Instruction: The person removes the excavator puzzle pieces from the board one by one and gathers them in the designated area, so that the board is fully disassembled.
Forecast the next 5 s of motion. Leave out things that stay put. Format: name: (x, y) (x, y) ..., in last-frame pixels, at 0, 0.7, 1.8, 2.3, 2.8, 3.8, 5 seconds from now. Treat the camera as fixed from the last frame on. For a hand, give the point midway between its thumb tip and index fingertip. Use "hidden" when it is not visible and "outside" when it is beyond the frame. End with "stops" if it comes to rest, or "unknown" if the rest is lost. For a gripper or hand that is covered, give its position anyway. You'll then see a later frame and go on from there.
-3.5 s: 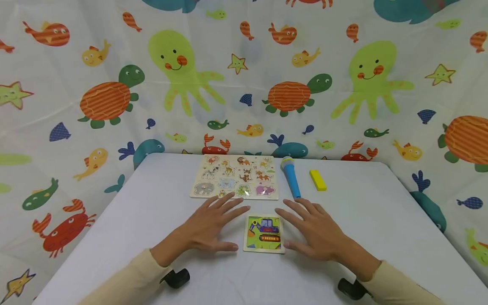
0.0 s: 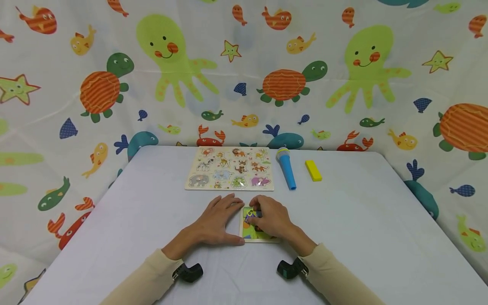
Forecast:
green corner puzzle piece with excavator arm joint: (249, 213) (250, 211) (263, 203) (278, 199) (284, 200) (283, 199) hidden
right hand: (244, 214) (246, 210) (262, 200) (276, 195) (282, 196) (282, 197) (272, 193)

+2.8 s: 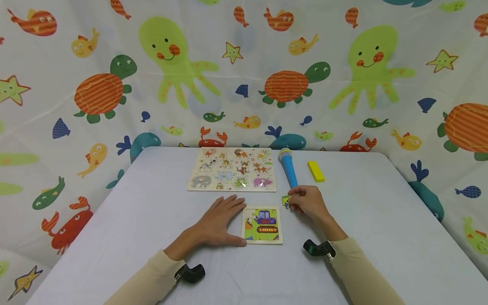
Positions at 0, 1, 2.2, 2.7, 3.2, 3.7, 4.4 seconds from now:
right hand: (285, 197) (284, 198) (274, 194) (262, 204) (253, 212) (249, 217) (250, 217)

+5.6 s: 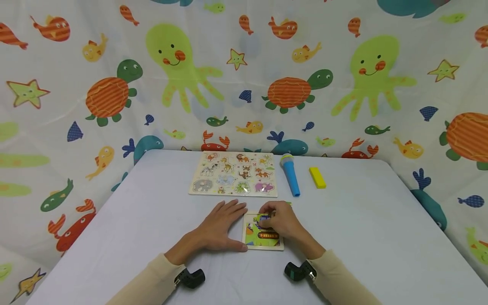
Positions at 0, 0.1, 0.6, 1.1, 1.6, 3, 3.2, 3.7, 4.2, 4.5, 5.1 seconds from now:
green edge puzzle piece with cab window: (263, 217) (263, 217) (263, 218) (263, 219) (266, 208) (299, 204) stops
right hand: (254, 219) (254, 218) (254, 221) (254, 223) (261, 208) (298, 201) stops

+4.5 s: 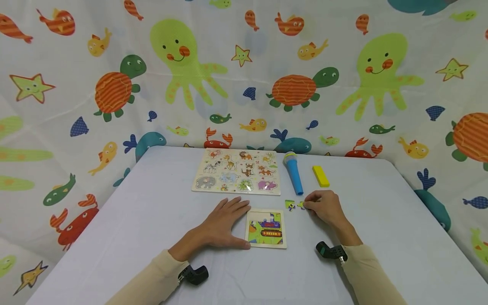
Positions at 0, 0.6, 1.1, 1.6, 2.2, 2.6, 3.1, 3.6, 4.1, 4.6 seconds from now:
right hand: (301, 203) (300, 203) (302, 204) (302, 203) (302, 204) (302, 204) (301, 199) (290, 201) (278, 212) (273, 218)

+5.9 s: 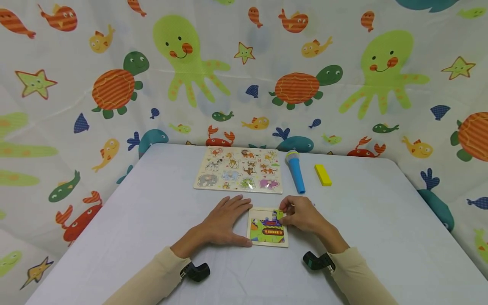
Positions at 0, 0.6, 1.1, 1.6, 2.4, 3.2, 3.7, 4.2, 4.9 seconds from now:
green corner puzzle piece with cab rear: (278, 215) (280, 212) (290, 206) (306, 200) (318, 200) (321, 204) stops
right hand: (276, 217) (278, 212) (287, 203) (304, 196) (315, 194) (319, 199) stops

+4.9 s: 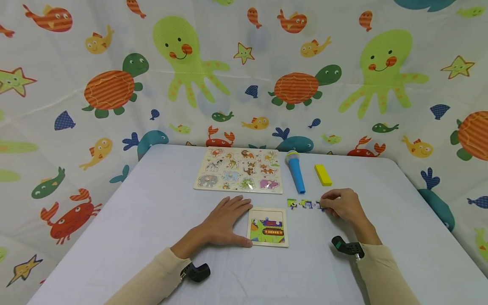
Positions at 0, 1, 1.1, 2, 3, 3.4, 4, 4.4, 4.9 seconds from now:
right hand: (317, 202) (315, 196) (314, 193) (273, 204) (256, 225) stops

